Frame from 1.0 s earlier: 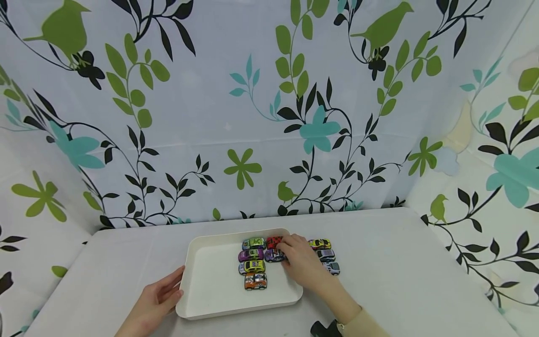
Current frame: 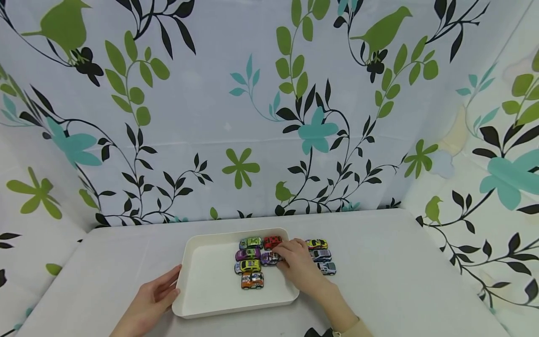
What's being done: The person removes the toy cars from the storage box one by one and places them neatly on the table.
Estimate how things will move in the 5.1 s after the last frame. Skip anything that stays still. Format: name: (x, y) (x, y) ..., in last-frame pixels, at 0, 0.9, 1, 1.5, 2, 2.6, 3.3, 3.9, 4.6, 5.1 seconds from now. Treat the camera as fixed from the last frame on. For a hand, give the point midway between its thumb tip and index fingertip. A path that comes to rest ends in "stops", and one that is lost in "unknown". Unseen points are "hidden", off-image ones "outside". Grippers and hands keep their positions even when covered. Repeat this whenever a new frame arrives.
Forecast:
purple and white toy car: (272, 257) (292, 240) (297, 237) (322, 233) (335, 234) (339, 239) stops
right hand: (270, 257) (290, 239) (296, 237) (321, 231) (333, 231) (339, 236) (339, 239) (337, 235) (292, 230) (254, 261)

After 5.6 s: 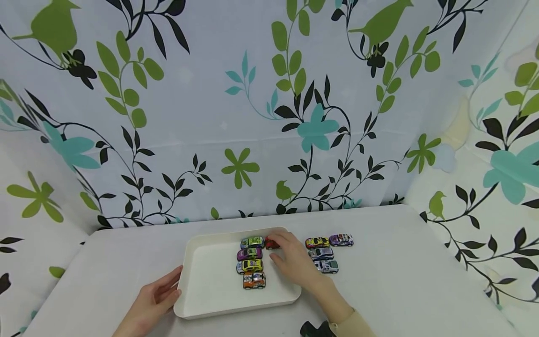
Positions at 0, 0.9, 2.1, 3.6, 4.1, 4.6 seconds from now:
red toy car: (273, 242) (273, 246) (302, 243) (346, 252) stops
right hand: (265, 245) (265, 244) (293, 244) (342, 251) (343, 249) (347, 245)

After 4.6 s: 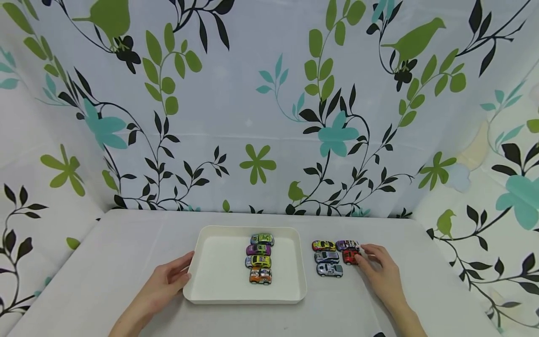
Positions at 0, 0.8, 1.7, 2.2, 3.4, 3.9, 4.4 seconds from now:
orange and white toy car: (260, 276) (260, 276) (261, 275) (262, 275) (267, 275) (287, 269) (320, 266)
right hand: (354, 251) (305, 258) (259, 274) (263, 276) (268, 276) (289, 270) (321, 268)

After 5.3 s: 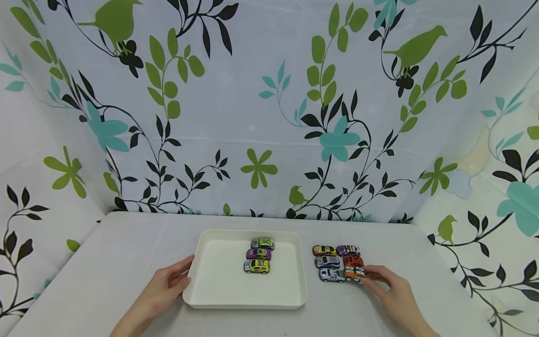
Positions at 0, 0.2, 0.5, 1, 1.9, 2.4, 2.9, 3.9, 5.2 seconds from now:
yellow toy car with pale blue nose: (257, 266) (257, 266) (257, 266) (257, 266) (257, 266) (257, 266) (258, 266) (311, 242) (372, 246)
right hand: (358, 273) (359, 273) (359, 272) (360, 269) (292, 262) (264, 264) (260, 267) (314, 245) (375, 246)

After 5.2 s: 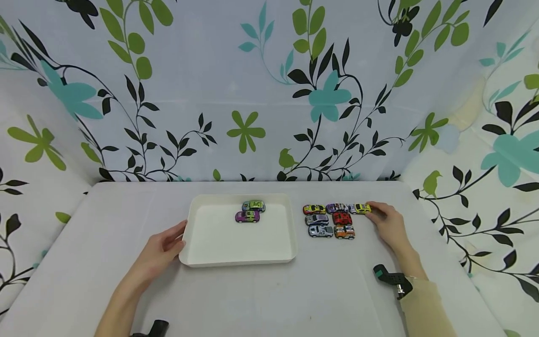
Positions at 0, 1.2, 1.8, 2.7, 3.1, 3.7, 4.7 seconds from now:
purple toy car with green roof: (248, 216) (248, 216) (248, 216) (248, 220) (252, 223) (288, 213) (363, 221)
right hand: (363, 208) (350, 196) (280, 198) (246, 219) (251, 221) (286, 214) (362, 220)

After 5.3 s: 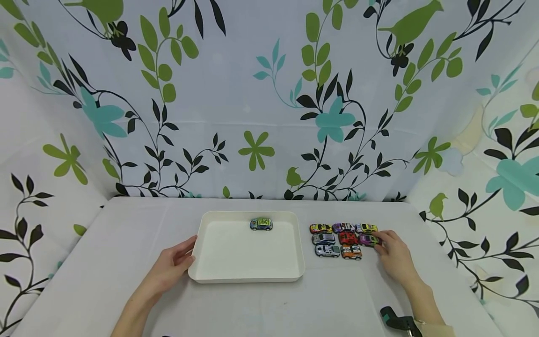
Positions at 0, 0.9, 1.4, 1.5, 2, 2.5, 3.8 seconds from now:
green and grey toy car: (261, 224) (261, 224) (261, 225) (262, 225) (264, 234) (281, 234) (372, 254)
right hand: (370, 239) (286, 224) (260, 227) (260, 227) (261, 235) (280, 235) (373, 251)

